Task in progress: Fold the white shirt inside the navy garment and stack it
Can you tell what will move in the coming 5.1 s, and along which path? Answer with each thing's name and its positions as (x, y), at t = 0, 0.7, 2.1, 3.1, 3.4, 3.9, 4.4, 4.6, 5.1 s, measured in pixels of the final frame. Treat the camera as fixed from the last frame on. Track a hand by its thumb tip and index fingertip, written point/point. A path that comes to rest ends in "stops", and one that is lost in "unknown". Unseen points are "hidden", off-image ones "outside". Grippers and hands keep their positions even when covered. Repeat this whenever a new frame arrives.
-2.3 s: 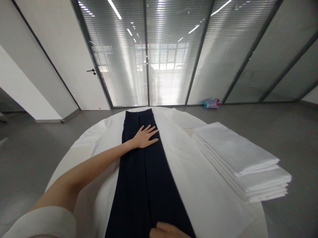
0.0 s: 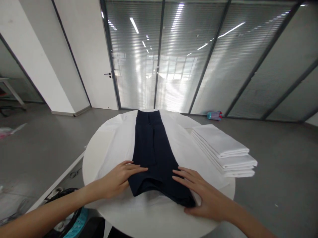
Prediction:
navy trousers: (154, 151) (152, 138) (152, 140) (151, 136) (151, 136) (152, 139) (152, 141) stops
left hand: (129, 178)/(149, 170) (141, 141)/(140, 149) (134, 160)/(135, 151) (150, 154)/(153, 143) (144, 112)/(142, 113) unknown
right hand: (188, 211)/(173, 178) (171, 149)/(172, 154) (175, 152)/(174, 144) (157, 154)/(157, 144) (154, 124)/(152, 125) (153, 123)/(152, 122) unknown

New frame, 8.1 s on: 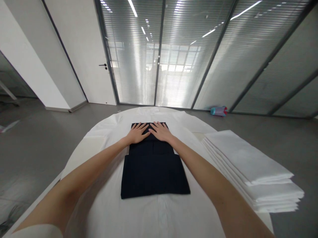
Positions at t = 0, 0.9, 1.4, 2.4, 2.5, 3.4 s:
navy trousers: (153, 157) (153, 155) (152, 155) (152, 131) (150, 127) (150, 135)
left hand: (150, 133)/(149, 126) (131, 161)/(132, 149) (132, 189)/(141, 184) (132, 125)/(130, 120) (134, 118)/(131, 112) (148, 128)/(150, 124)
right hand: (150, 130)/(151, 125) (173, 155)/(175, 154) (175, 192)/(162, 179) (172, 130)/(169, 129) (168, 125)/(166, 126) (148, 127)/(150, 122)

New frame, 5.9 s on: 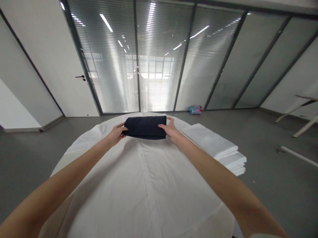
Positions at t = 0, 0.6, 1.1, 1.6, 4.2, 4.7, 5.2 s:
navy trousers: (145, 128) (212, 134) (210, 141) stops
white button-up shirt: (144, 169) (144, 169) (144, 169) (144, 169) (132, 163) (129, 163) (130, 165)
left hand: (130, 130)/(131, 123) (189, 122)/(189, 117) (200, 120)/(203, 118) (208, 134)/(212, 131) (55, 119)/(45, 115) (115, 151)/(120, 147) (113, 146)/(114, 141)
right hand: (159, 125)/(166, 118) (226, 137)/(228, 134) (224, 124)/(220, 125) (202, 135)/(208, 130) (165, 124)/(167, 123) (150, 116)/(142, 123) (143, 123)/(145, 125)

